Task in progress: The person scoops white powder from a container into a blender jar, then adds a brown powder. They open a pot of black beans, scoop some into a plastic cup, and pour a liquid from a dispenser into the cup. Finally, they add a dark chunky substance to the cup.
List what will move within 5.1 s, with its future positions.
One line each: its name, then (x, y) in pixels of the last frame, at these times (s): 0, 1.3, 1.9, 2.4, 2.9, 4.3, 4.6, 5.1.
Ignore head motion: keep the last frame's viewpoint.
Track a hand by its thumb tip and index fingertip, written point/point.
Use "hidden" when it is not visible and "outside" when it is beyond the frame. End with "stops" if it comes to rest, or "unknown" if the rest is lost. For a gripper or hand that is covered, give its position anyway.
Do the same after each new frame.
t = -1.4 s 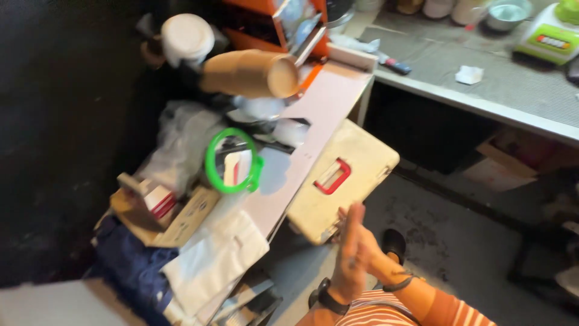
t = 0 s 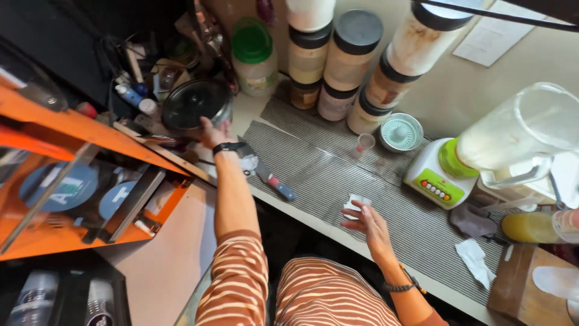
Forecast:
dark metal cooking pot: (196, 110) (320, 212) (336, 181) (352, 178) (366, 189) (370, 184) stops
glass pot lid with black knob: (195, 103) (319, 211) (331, 179) (346, 175) (359, 187) (428, 252) stops
small white tissue: (356, 205) (356, 205) (356, 205) (391, 217) (475, 261) stops
small clear measuring cup: (364, 145) (302, 125) (312, 130) stops
left hand: (202, 115)/(201, 124) (292, 228)/(291, 231) (312, 191)/(311, 192) (330, 188)/(332, 184) (343, 199)/(347, 192) (364, 204)/(362, 200) (421, 217)/(432, 205) (335, 213)/(339, 204)
right hand: (366, 208)/(353, 203) (316, 137)/(319, 121) (380, 231)/(381, 228) (391, 226)/(389, 220) (428, 234)/(433, 227) (517, 244)/(526, 232) (522, 242)/(529, 234) (392, 225)/(390, 214)

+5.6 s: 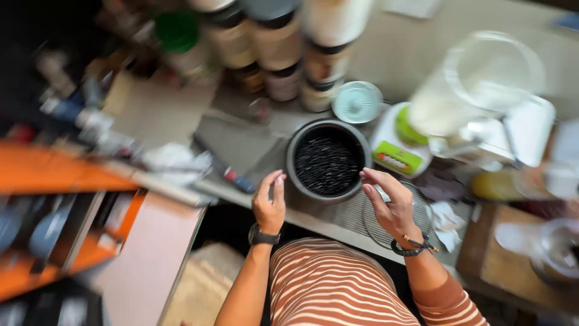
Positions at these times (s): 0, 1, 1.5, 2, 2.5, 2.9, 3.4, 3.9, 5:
red-handled wire strainer scoop: hidden hidden (437, 197) (364, 170) (357, 156) (357, 152) (350, 182) (349, 162) (329, 157)
left hand: (277, 179)/(277, 171) (390, 189)/(397, 178) (371, 204)/(369, 199) (294, 158)/(289, 147) (295, 151)/(296, 162) stops
right hand: (364, 184)/(366, 168) outside (455, 199)/(455, 190) (358, 172)/(355, 172) (329, 152)/(331, 149) (334, 147)/(332, 128) (319, 174)/(317, 162) (321, 154)/(318, 134) (315, 156)/(323, 151)

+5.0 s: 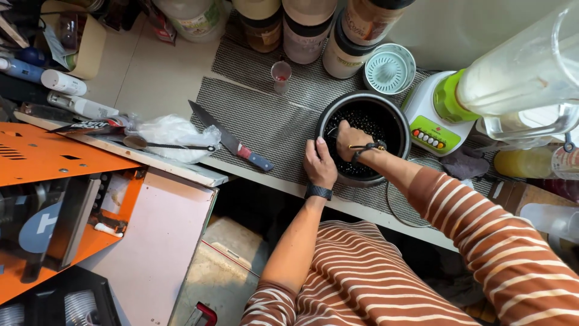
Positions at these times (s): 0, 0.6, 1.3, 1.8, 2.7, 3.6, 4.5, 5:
red-handled wire strainer scoop: (355, 140) (367, 157) (394, 151) (384, 146) (364, 154) (372, 152) (369, 154) (376, 158)
right hand: (339, 139)/(348, 133) (349, 152)/(354, 150) (378, 154)/(379, 138) (373, 139)/(373, 120) (353, 152)/(353, 141) (357, 160)/(347, 148) (352, 160)/(343, 147) (356, 163)/(341, 147)

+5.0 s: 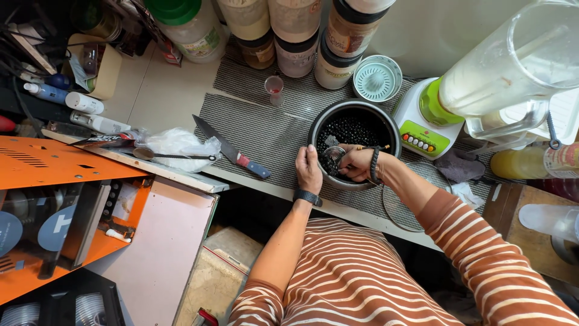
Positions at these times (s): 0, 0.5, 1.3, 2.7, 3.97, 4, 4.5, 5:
red-handled wire strainer scoop: (362, 161) (388, 167) (393, 168) (444, 234) outside outside (570, 246) (568, 259)
clear plastic cup: (552, 220) (552, 220) (552, 220) (552, 220) (499, 206) (496, 204) (459, 194) (443, 166)
left hand: (311, 146)/(315, 160) (310, 146)/(314, 160) (311, 149)/(313, 164) (298, 165)/(278, 161) (519, 224)/(533, 192) (515, 222)/(528, 190) (479, 214)/(473, 180) (464, 196)/(450, 155)
right hand: (342, 167)/(329, 153) (353, 169)/(338, 158) (365, 156)/(356, 135) (442, 201)/(439, 184) outside outside (548, 223)/outside (555, 231)/outside

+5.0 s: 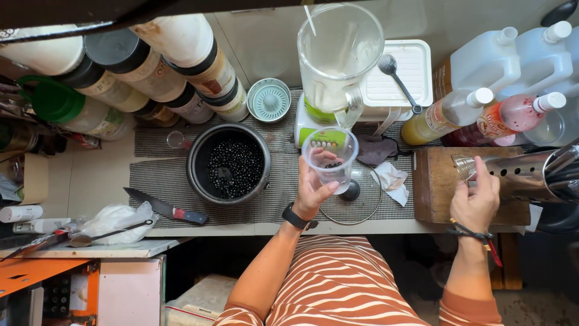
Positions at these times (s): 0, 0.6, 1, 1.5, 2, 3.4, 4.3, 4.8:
red-handled wire strainer scoop: (478, 206) (468, 223) (441, 233) (443, 236) (433, 223) (283, 264) outside outside
clear plastic cup: (330, 158) (431, 168) (463, 180) (463, 182) (344, 153) (265, 182) stops
left hand: (336, 185)/(321, 149) (425, 187)/(435, 148) (450, 172)/(477, 162) (459, 173)/(488, 171) (342, 178)/(331, 152) outside outside outside
right hand: (461, 183)/(477, 159) (470, 203)/(498, 178) (444, 201)/(449, 184) (444, 204)/(442, 191) (433, 197)/(426, 179) (255, 257)/(241, 255) outside outside

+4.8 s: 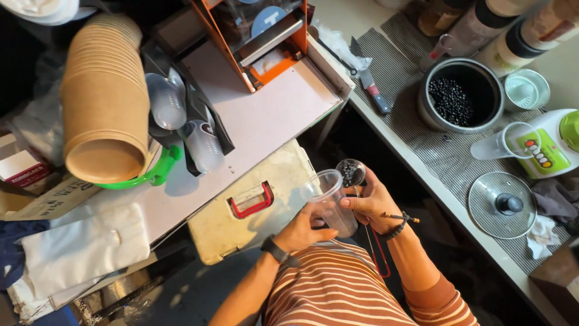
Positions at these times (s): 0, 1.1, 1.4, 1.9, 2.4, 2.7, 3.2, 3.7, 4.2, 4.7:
red-handled wire strainer scoop: (365, 217) (322, 217) (326, 208) (338, 203) (346, 202) (350, 185) (335, 195) (314, 155) (314, 135) (436, 251)
clear plastic cup: (327, 199) (280, 234) (270, 213) (282, 202) (287, 201) (294, 195) (290, 194) (260, 217) (290, 203) (449, 217)
clear plastic cup: (335, 212) (297, 226) (292, 205) (299, 207) (304, 217) (300, 200) (294, 177) (289, 157) (261, 138) (261, 138)
left hand: (333, 235)/(328, 199) (269, 216)/(264, 216) (255, 204)/(253, 204) (262, 192)/(266, 192) (266, 193)/(268, 193) (277, 185)/(275, 185) (267, 190)/(270, 185) (237, 219)/(240, 212) (274, 201)/(274, 195) (432, 250)/(437, 201)
right hand: (344, 201)/(349, 163) (310, 208)/(307, 182) (313, 186)/(308, 167) (331, 178)/(320, 159) (340, 178)/(329, 155) (352, 173)/(359, 135) (322, 189)/(334, 153) (308, 145)/(310, 119) (305, 120)/(310, 109) (438, 214)/(420, 215)

